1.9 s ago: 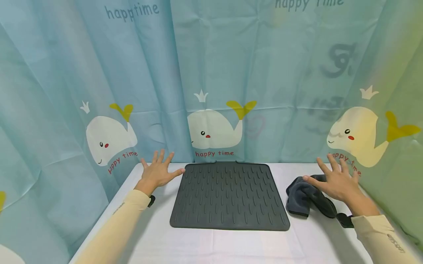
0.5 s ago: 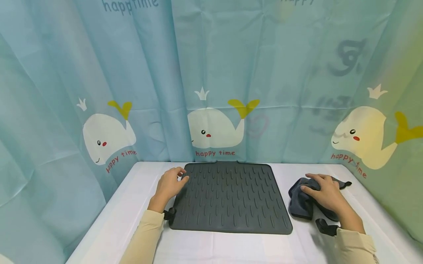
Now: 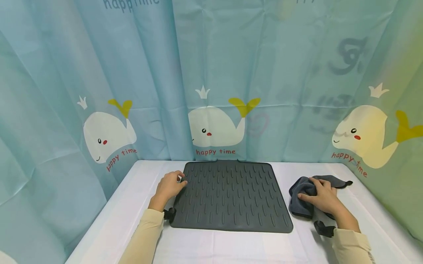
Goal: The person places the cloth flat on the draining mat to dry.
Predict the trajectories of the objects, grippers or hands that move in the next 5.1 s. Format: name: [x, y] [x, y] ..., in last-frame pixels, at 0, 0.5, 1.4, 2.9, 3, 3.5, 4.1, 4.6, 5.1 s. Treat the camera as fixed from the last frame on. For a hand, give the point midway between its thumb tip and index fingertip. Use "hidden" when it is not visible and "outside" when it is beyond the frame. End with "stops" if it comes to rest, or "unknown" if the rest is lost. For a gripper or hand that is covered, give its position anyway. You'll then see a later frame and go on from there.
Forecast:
dark blue-gray cloth: [307, 191] [306, 191] [306, 192] [301, 187] [301, 187] [296, 182] [280, 183] [268, 184] [254, 184]
right hand: [306, 186] [306, 188] [307, 191] [310, 177] [309, 176] [306, 168] [290, 167] [276, 168] [262, 167]

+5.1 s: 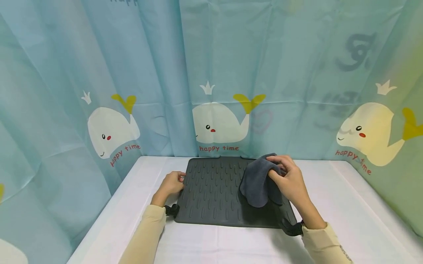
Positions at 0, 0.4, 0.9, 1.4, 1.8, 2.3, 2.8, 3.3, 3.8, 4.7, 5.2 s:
dark blue-gray cloth: [259, 180] [247, 176] [238, 168] [230, 169] [228, 177] [230, 177] [234, 176] [234, 176] [232, 175] [230, 171] [230, 171]
left hand: [182, 181] [182, 181] [182, 181] [182, 180] [182, 180] [183, 180] [194, 180] [215, 192] [214, 186] [206, 179] [200, 175]
right hand: [267, 164] [255, 158] [245, 150] [238, 151] [237, 165] [237, 177] [248, 183] [238, 196] [234, 200] [244, 189] [265, 182]

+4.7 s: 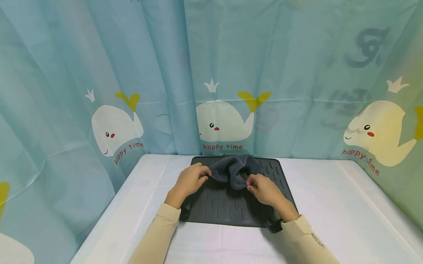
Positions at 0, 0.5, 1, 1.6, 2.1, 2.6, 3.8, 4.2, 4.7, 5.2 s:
dark blue-gray cloth: [234, 170] [234, 170] [235, 179] [235, 185] [237, 188] [238, 188] [235, 193] stops
left hand: [210, 178] [204, 174] [201, 171] [198, 182] [209, 199] [205, 194] [196, 198] [196, 194] stops
right hand: [248, 189] [269, 182] [276, 188] [267, 206] [269, 205] [272, 204] [278, 216] [271, 206] [270, 208] [269, 211]

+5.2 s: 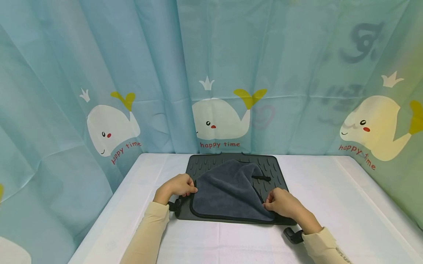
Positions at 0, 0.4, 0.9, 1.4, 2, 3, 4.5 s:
left hand: [193, 193] [193, 193] [192, 193] [190, 195] [193, 190] [199, 177] [217, 178]
right hand: [266, 208] [268, 208] [277, 204] [278, 207] [274, 202] [274, 195] [266, 180]

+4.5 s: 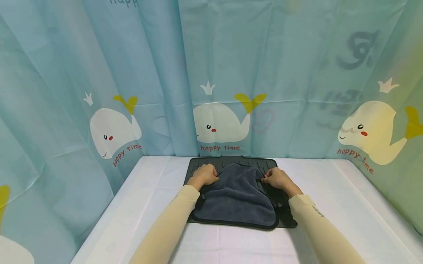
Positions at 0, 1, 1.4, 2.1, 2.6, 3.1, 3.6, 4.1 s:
left hand: [217, 181] [208, 158] [207, 161] [203, 163] [202, 166] [201, 163] [200, 168] [200, 176]
right hand: [265, 182] [269, 161] [265, 161] [266, 167] [265, 172] [266, 166] [266, 173] [269, 189]

